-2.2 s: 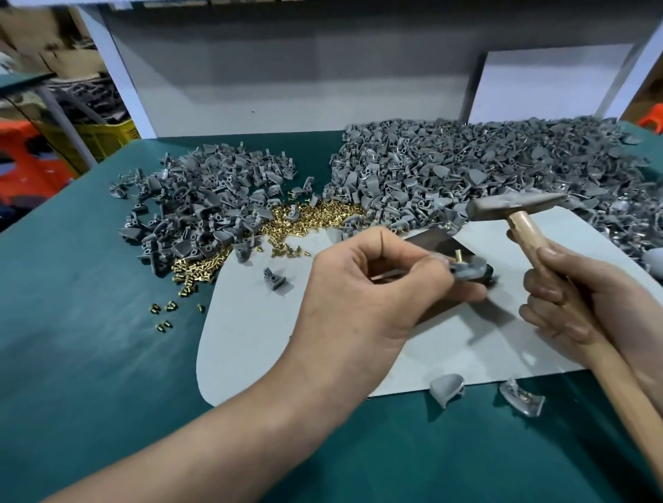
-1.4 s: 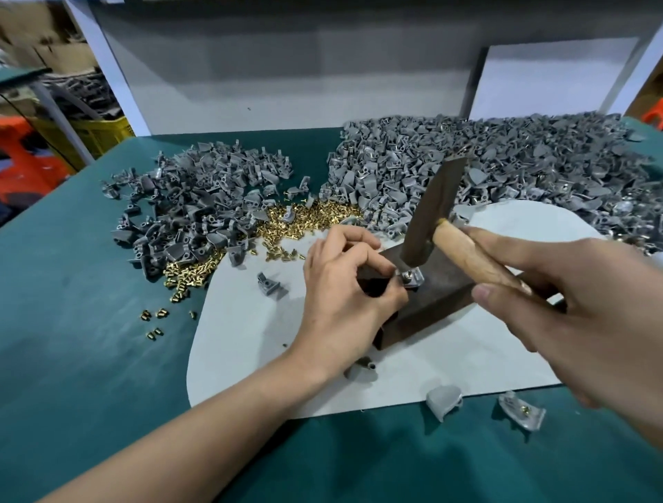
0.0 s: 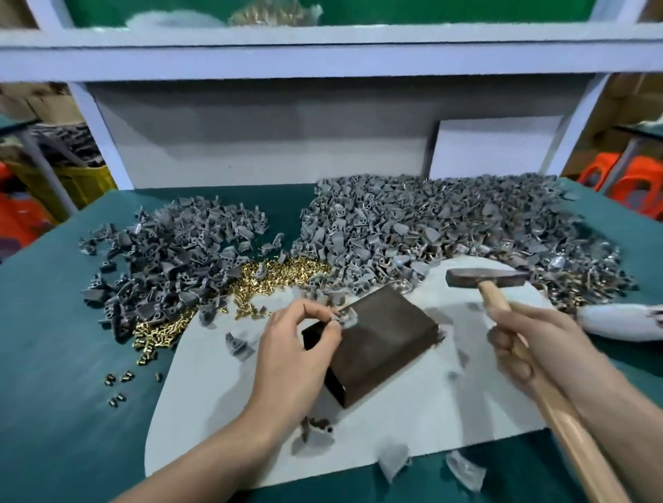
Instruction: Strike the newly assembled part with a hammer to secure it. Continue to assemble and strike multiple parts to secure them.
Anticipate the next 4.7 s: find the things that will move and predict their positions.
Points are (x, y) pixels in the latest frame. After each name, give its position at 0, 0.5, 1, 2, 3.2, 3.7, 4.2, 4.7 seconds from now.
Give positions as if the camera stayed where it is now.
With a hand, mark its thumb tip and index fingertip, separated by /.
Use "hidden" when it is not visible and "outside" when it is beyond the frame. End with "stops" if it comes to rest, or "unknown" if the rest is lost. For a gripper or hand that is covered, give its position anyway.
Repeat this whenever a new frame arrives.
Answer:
wooden-handled hammer: (523, 358) (500, 337) (488, 399) stops
gray plastic part: hidden hidden hidden (376, 339) (367, 340) (367, 340) (363, 331) (359, 333)
small brass pin: hidden hidden hidden hidden hidden (382, 312) (372, 329) (367, 329)
left hand: (339, 321)/(337, 323) (289, 220)/(287, 213) (250, 231)/(246, 237) (383, 340)/(380, 322) (371, 290)/(354, 278) (353, 307)/(349, 287) (356, 321)/(356, 320) (352, 322)/(360, 315)
right hand: (484, 314)/(480, 319) (450, 341)/(456, 302) (439, 357)/(439, 311) (446, 358)/(441, 310) (407, 307)/(396, 284) (381, 312)/(383, 320) (367, 333)/(362, 324) (362, 330)/(359, 322)

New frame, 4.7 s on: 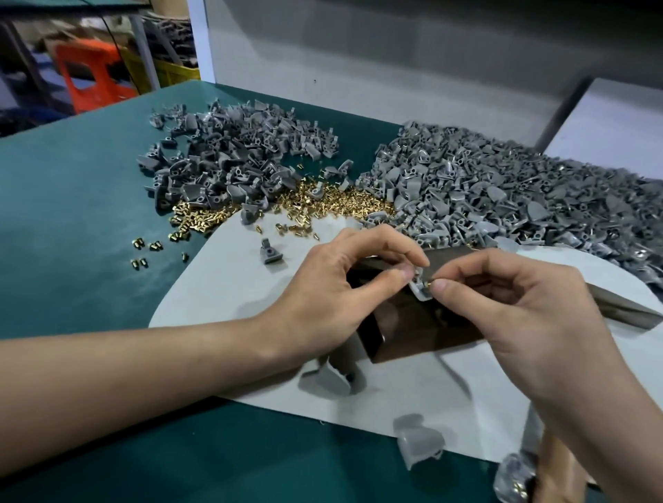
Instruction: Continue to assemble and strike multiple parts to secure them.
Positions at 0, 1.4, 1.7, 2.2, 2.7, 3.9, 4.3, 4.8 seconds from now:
left hand: (410, 272)/(423, 266) (426, 287)/(445, 263) (425, 288)/(445, 264) (425, 287)/(442, 261) (425, 290)/(441, 265) (423, 288)/(441, 265) (424, 289)/(442, 260) (424, 289)/(438, 267)
right hand: (420, 285)/(422, 273) (425, 289)/(428, 280) (423, 291)/(428, 280) (423, 290)/(427, 279) (423, 291)/(425, 275) (427, 293)/(432, 297) (425, 291)/(429, 297) (425, 292)/(426, 280)

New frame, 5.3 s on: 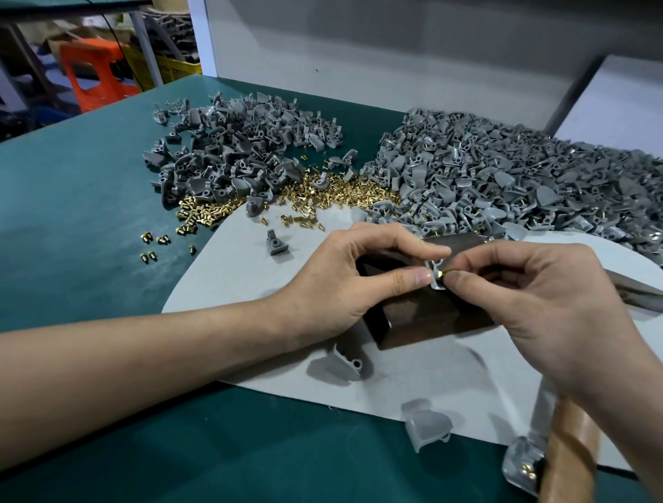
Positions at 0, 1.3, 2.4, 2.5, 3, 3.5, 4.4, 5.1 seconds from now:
wooden-handled hammer: (574, 411) (574, 411) (574, 411) (574, 411) (574, 411) (582, 387) (575, 275) (511, 206)
small brass pin: (440, 274) (439, 274) (435, 273) (436, 272) (437, 273) (437, 275) (427, 267) (428, 265)
left hand: (428, 277)/(444, 249) (429, 277)/(445, 248) (434, 274)/(449, 247) (432, 276)/(447, 244) (430, 279)/(437, 255) (427, 280)/(425, 274) (410, 269)/(410, 267) (412, 269)/(412, 269)
right hand: (433, 280)/(432, 266) (431, 281)/(432, 266) (429, 280)/(427, 267) (430, 276)/(428, 266) (429, 277)/(435, 275) (543, 334)/(609, 392) (557, 258)/(541, 262) (473, 208)/(469, 197)

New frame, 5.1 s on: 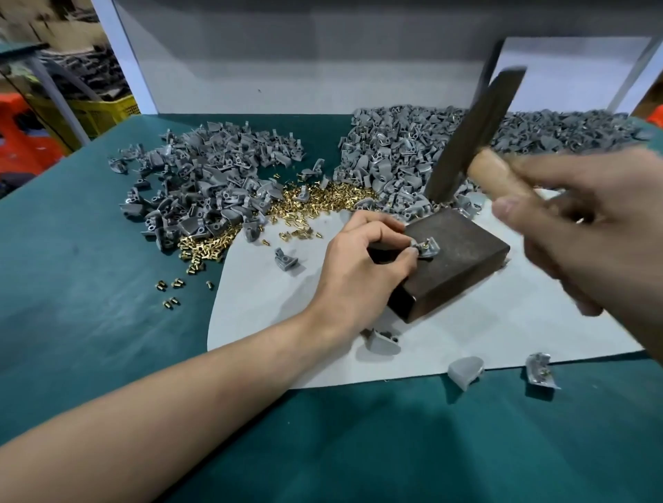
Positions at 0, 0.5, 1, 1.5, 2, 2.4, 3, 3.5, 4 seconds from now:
wooden-handled hammer: (502, 187) (502, 196) (538, 174) (566, 259) (545, 276) (551, 275) stops
gray plastic part: (427, 248) (426, 248) (425, 247) (427, 245) (420, 233) hidden hidden hidden hidden
small brass pin: (426, 245) (425, 246) (424, 244) (425, 241) (419, 229) hidden hidden hidden hidden
left hand: (412, 251)/(414, 251) (410, 252)/(412, 252) (411, 252)/(410, 253) (413, 247)/(413, 255) (409, 231)/(409, 238) (406, 102)/(396, 123) (330, 170)/(332, 169) (333, 176)/(338, 174) (334, 190)/(332, 199)
right hand: (470, 193)/(457, 184) (479, 218)/(464, 210) (539, 178)/(507, 184) (534, 242)/(541, 233) (507, 261)/(511, 250) (507, 251)/(511, 246) stops

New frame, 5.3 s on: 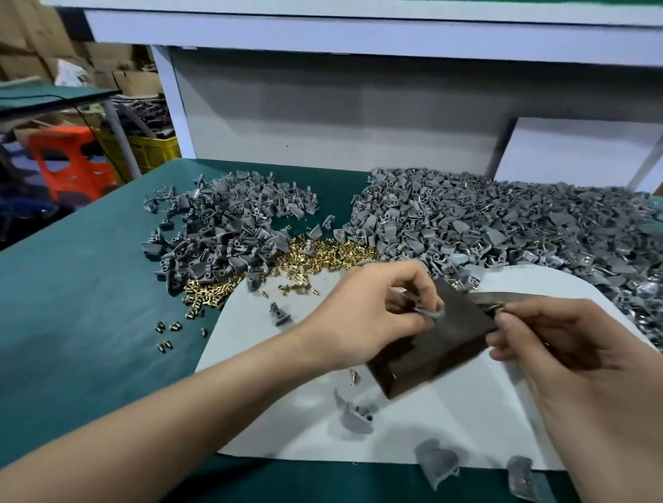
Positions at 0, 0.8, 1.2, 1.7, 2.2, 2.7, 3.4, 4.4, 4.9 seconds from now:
gray plastic part: (429, 309) (444, 332) (445, 333) (446, 333) (447, 335) (450, 330) (446, 338) stops
left hand: (430, 322)/(434, 311) (435, 329)/(437, 324) (440, 326)/(439, 325) (438, 323)/(438, 323) (437, 324)/(437, 324) (438, 319)/(441, 329) (442, 322)/(442, 327) stops
right hand: (507, 318)/(506, 308) (437, 321)/(437, 323) (440, 323)/(442, 332) (435, 326)/(432, 330) (439, 328)/(438, 327) (455, 313)/(459, 318) (449, 325)/(451, 328) (447, 327)/(446, 331) (444, 320)/(448, 328)

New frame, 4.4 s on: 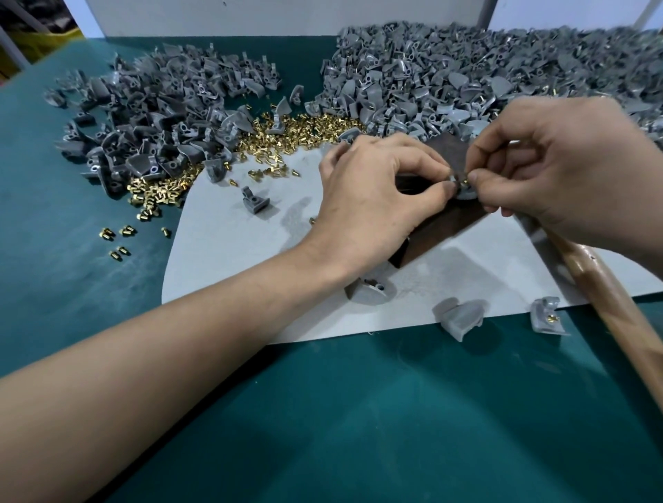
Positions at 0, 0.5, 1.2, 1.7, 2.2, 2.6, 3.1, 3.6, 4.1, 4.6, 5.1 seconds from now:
right hand: (462, 180)/(465, 179) (457, 174)/(464, 178) (461, 178)/(465, 178) (463, 177)/(464, 181) (523, 136)/(511, 143) (475, 158)/(457, 161) (464, 165)/(462, 176) (463, 168)/(458, 177) (461, 173)/(461, 182) (472, 166)/(463, 172) (508, 204)/(552, 221)

